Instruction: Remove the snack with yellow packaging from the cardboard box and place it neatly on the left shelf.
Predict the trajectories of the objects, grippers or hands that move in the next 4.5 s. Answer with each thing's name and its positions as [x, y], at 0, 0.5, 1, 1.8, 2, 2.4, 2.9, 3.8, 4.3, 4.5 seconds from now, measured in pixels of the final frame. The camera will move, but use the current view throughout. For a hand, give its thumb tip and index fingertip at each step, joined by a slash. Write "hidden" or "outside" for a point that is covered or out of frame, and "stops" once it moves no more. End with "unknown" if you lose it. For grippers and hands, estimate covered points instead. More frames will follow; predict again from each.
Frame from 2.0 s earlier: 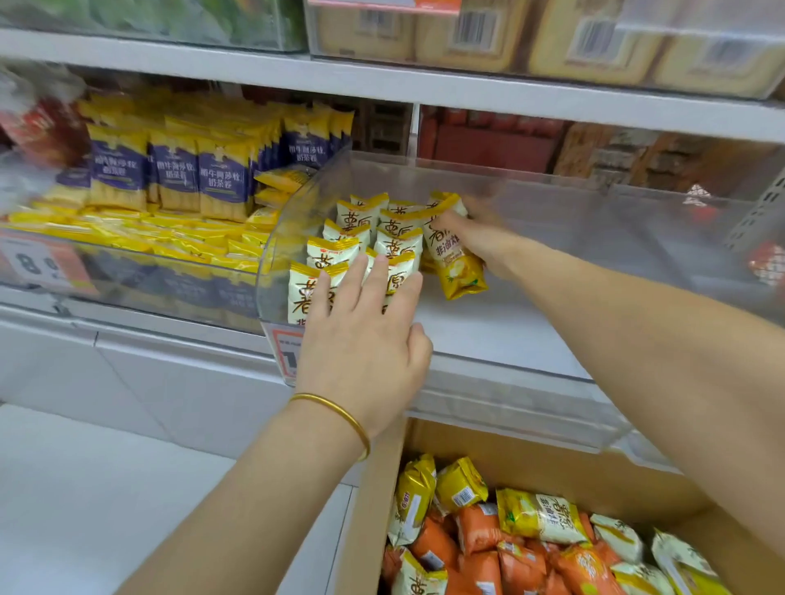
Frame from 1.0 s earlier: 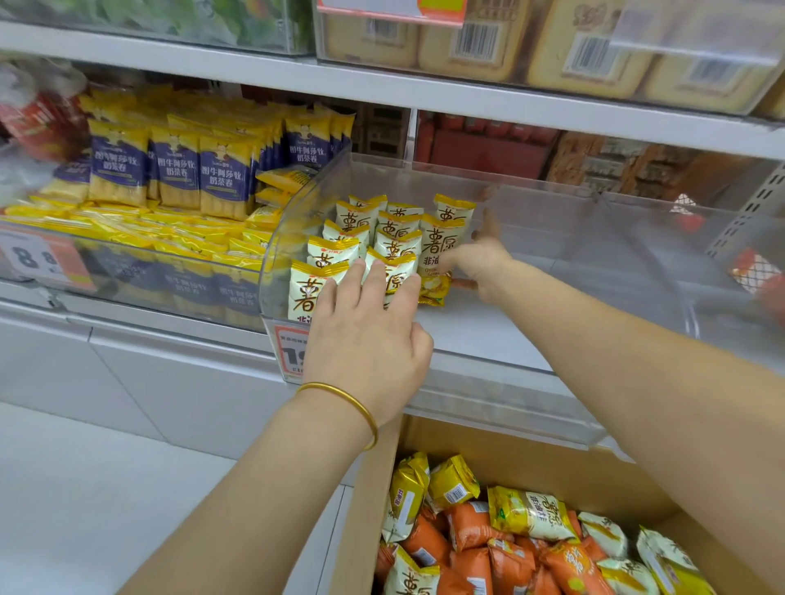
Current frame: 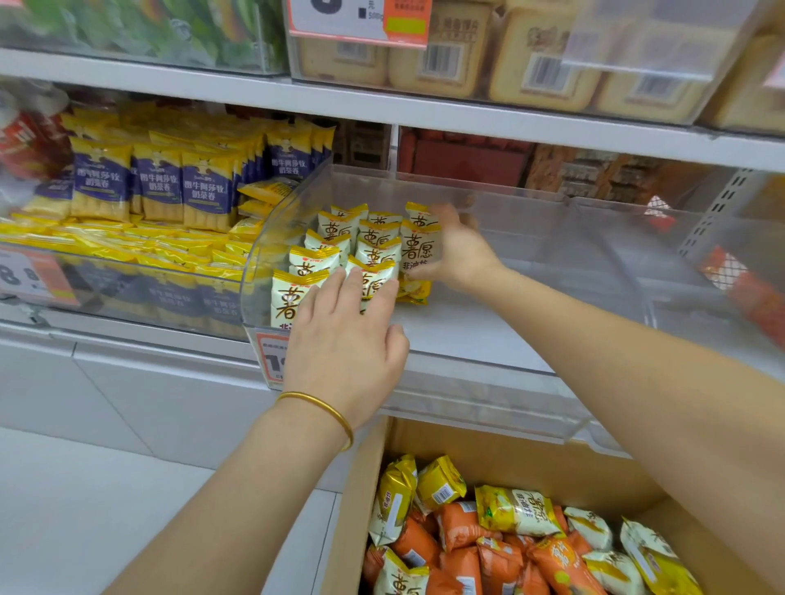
yellow and white snack pack: [392, 498] [392, 498] [392, 498] [432, 513] [472, 528] [464, 520] [439, 512] [469, 506] [473, 518] [472, 521]
yellow and white snack pack: [440, 483] [440, 483] [453, 504] [483, 551] [550, 582] [560, 589] [549, 564] [547, 579] [536, 493] [538, 536]
left hand: [396, 319]/[389, 279] [472, 488]/[459, 462] [396, 499]/[385, 466] [437, 502]/[427, 434] [490, 558]/[479, 488] outside/[484, 506] [463, 566]/[453, 471] [504, 543]/[494, 454] [498, 511]/[475, 445] [506, 530]/[493, 470]
right hand: [407, 274]/[429, 213] [533, 552]/[513, 526] [390, 514]/[405, 447] [465, 538]/[470, 469] [529, 568]/[528, 494] [560, 536]/[552, 525] outside/[529, 538] [599, 588]/[561, 549] [587, 558]/[550, 488] outside/[534, 493]

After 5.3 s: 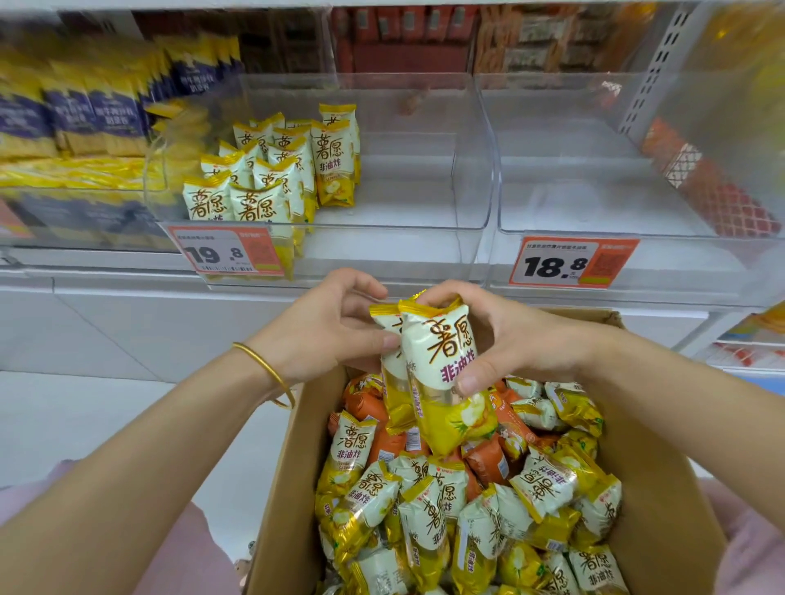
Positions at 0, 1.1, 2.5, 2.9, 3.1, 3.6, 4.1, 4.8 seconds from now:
yellow and white snack pack: [395, 371] [318, 148] stops
yellow and white snack pack: [445, 372] [326, 192] [319, 198] stops
yellow and white snack pack: [348, 450] [348, 450] [348, 450] [348, 450] [351, 453] [354, 502] [329, 560] [342, 510]
left hand: [396, 341]/[390, 299] [284, 197]/[275, 157] [322, 359]/[330, 345] [323, 368]/[332, 345] [334, 359]/[341, 335] [336, 361]/[343, 337] [334, 357]/[340, 334] [342, 359]/[349, 336]
right hand: [465, 416]/[412, 316] [313, 216]/[328, 138] [390, 440]/[393, 419] [338, 441]/[359, 420] [349, 446]/[365, 433] [344, 475]/[365, 482] [312, 531]/[342, 502] [333, 516]/[335, 470]

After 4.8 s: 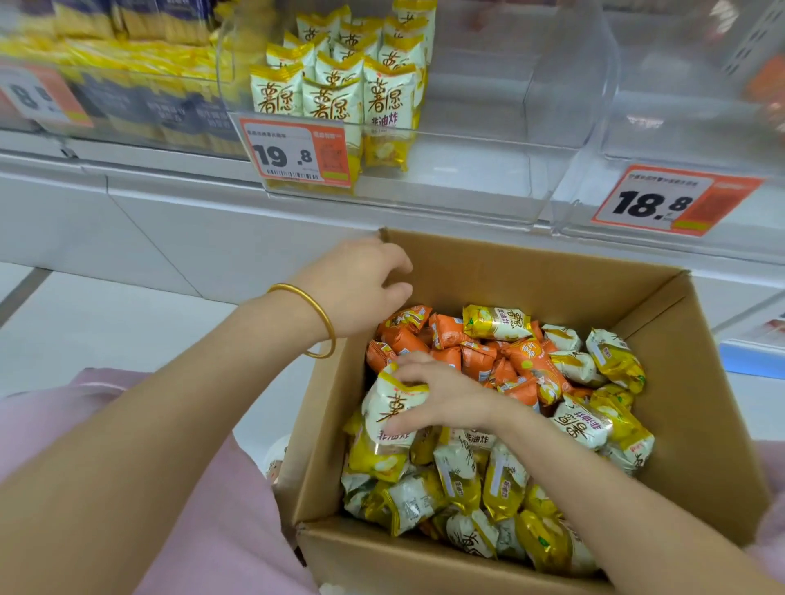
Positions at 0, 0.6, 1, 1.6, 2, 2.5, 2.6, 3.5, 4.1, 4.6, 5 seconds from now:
yellow and white snack pack: [388, 423] [537, 275] [495, 123] [379, 111] [396, 101] [475, 53] [471, 65] [448, 51] stops
yellow and white snack pack: hidden [447, 272] [453, 108] [355, 180] [378, 175] hidden hidden hidden hidden hidden hidden
yellow and white snack pack: [483, 416] [483, 416] [483, 416] [483, 416] [483, 416] [483, 416] [483, 416] [483, 416] [481, 418] [506, 389] [522, 397]
yellow and white snack pack: hidden [453, 455] [453, 455] [453, 455] [453, 455] [453, 455] [453, 455] [453, 455] [453, 455] [458, 468] [457, 383]
left hand: [410, 278]/[413, 258] [465, 247]/[467, 257] [419, 106]/[437, 101] [304, 83]/[334, 62] [321, 70]/[348, 55] [397, 81]/[408, 57] [396, 87]/[404, 58] [407, 109]/[409, 73] [454, 382]/[468, 361] [485, 454]/[444, 422] [473, 383]/[478, 352]
right hand: [382, 426]/[381, 388] [592, 275]/[500, 229] [524, 129]/[492, 85] [369, 80]/[365, 84] [393, 66]/[385, 71] [454, 44]/[501, 10] [453, 55]/[497, 14] [483, 80]/[487, 25] [473, 430]/[483, 397] [508, 406]/[502, 357] [537, 406]/[507, 346]

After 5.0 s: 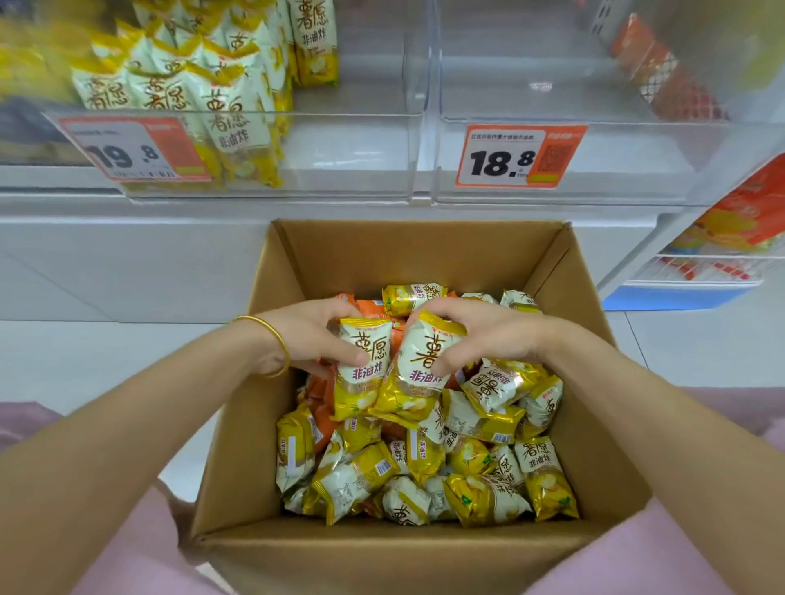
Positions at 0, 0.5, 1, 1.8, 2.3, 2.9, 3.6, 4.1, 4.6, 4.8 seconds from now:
yellow and white snack pack: [420, 368] [382, 311] [305, 17] [308, 75] stops
yellow and white snack pack: [361, 366] [341, 287] [301, 66] [299, 14] [287, 3] hidden hidden hidden hidden hidden
yellow and white snack pack: [497, 384] [497, 384] [497, 384] hidden hidden [490, 386] [452, 434] [455, 478] [421, 410] [405, 347]
yellow and white snack pack: [424, 448] [424, 448] [424, 448] [424, 448] [424, 448] [424, 448] [424, 448] [419, 451] [393, 395] [371, 325]
left hand: [369, 363]/[375, 331] [334, 229]/[343, 239] [230, 74]/[223, 28] [229, 80]/[228, 38] [222, 92]/[193, 13] [357, 296]/[409, 244] [417, 345]/[407, 319] [402, 315]/[393, 298] [368, 314]/[369, 300] [365, 358]/[383, 292]
right hand: [424, 374]/[405, 321] [399, 303]/[369, 268] [282, 9]/outside [296, 57]/outside [295, 60]/outside [487, 358]/[511, 337] [446, 442]/[430, 392] [424, 464]/[391, 411] [405, 402]/[397, 363] [395, 344]/[387, 304]

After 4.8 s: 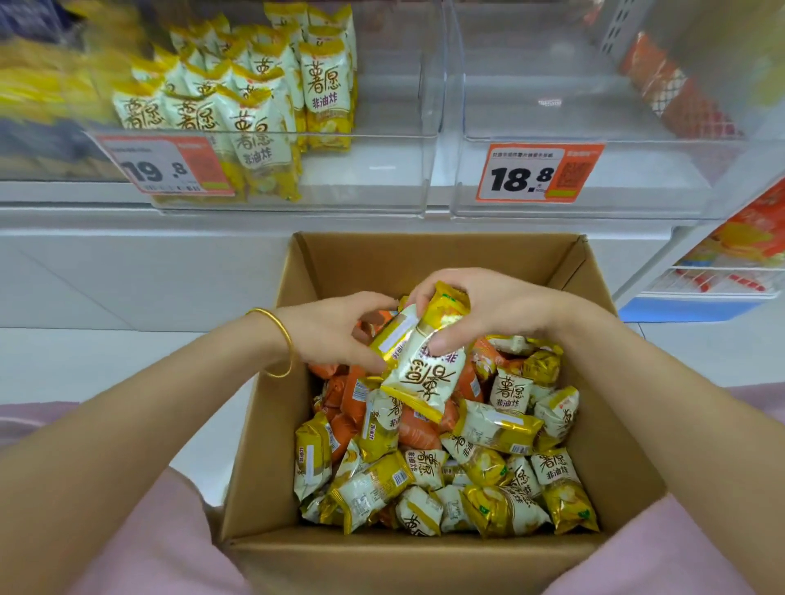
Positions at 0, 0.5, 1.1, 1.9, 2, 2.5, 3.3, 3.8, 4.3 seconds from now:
yellow and white snack pack: [429, 356] [455, 237] [418, 245] outside outside [287, 67] [307, 140] stops
yellow and white snack pack: [395, 335] [381, 278] [363, 233] [334, 47] [335, 80] [323, 77] [309, 74] stops
left hand: [388, 367]/[404, 303] [364, 314]/[402, 283] [360, 276]/[389, 229] [267, 92]/[274, 72] [253, 95]/[254, 74] [254, 112]/[251, 69] [254, 115]/[233, 60] [260, 119]/[242, 73] [263, 118]/[243, 71]
right hand: [420, 353]/[410, 314] [476, 229]/[459, 221] [436, 238]/[407, 256] outside/[351, 11] outside [295, 82]/[309, 79] [309, 139]/[302, 30] [290, 132]/[313, 79] [293, 126]/[308, 56]

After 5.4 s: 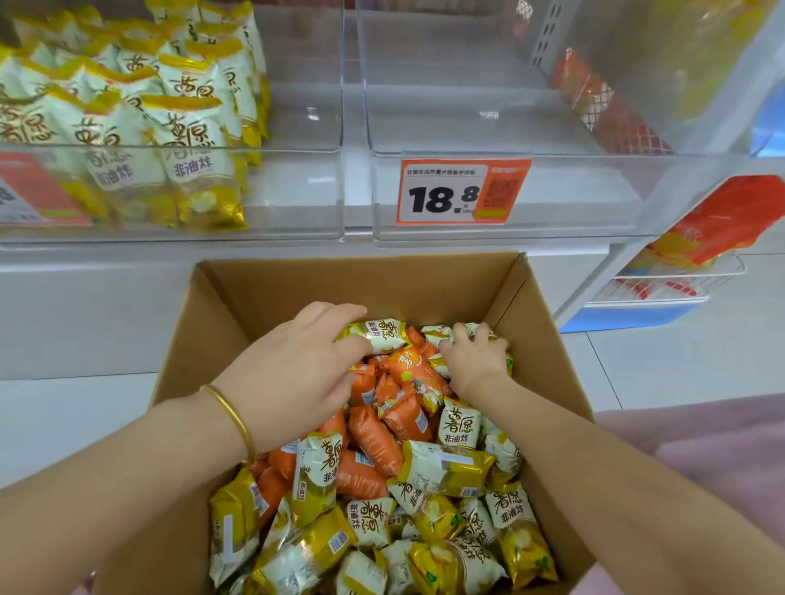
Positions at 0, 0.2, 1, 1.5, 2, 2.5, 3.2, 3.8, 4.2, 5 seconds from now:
yellow and white snack pack: [497, 346] [495, 346] [419, 381] [389, 322] [393, 287] [370, 306] [371, 324] outside [267, 66] [287, 75]
yellow and white snack pack: hidden hidden [385, 310] [294, 285] [290, 286] [309, 275] [330, 291] [276, 68] [287, 54] [299, 36]
left hand: [350, 374]/[353, 365] [352, 368]/[356, 360] [391, 363]/[375, 253] [273, 291]/[316, 283] [288, 298]/[316, 287] [306, 291]/[336, 280] [325, 312]/[347, 277] [141, 77]/[140, 59] [126, 100]/[171, 61] [158, 125]/[179, 115]
right hand: [459, 378]/[448, 344] [468, 378]/[454, 346] [376, 352]/[371, 316] [409, 260]/[375, 293] [427, 266]/[383, 283] [397, 318]/[354, 308] [392, 370]/[365, 246] [166, 20]/outside [263, 83]/[269, 64] [275, 84]/[292, 59]

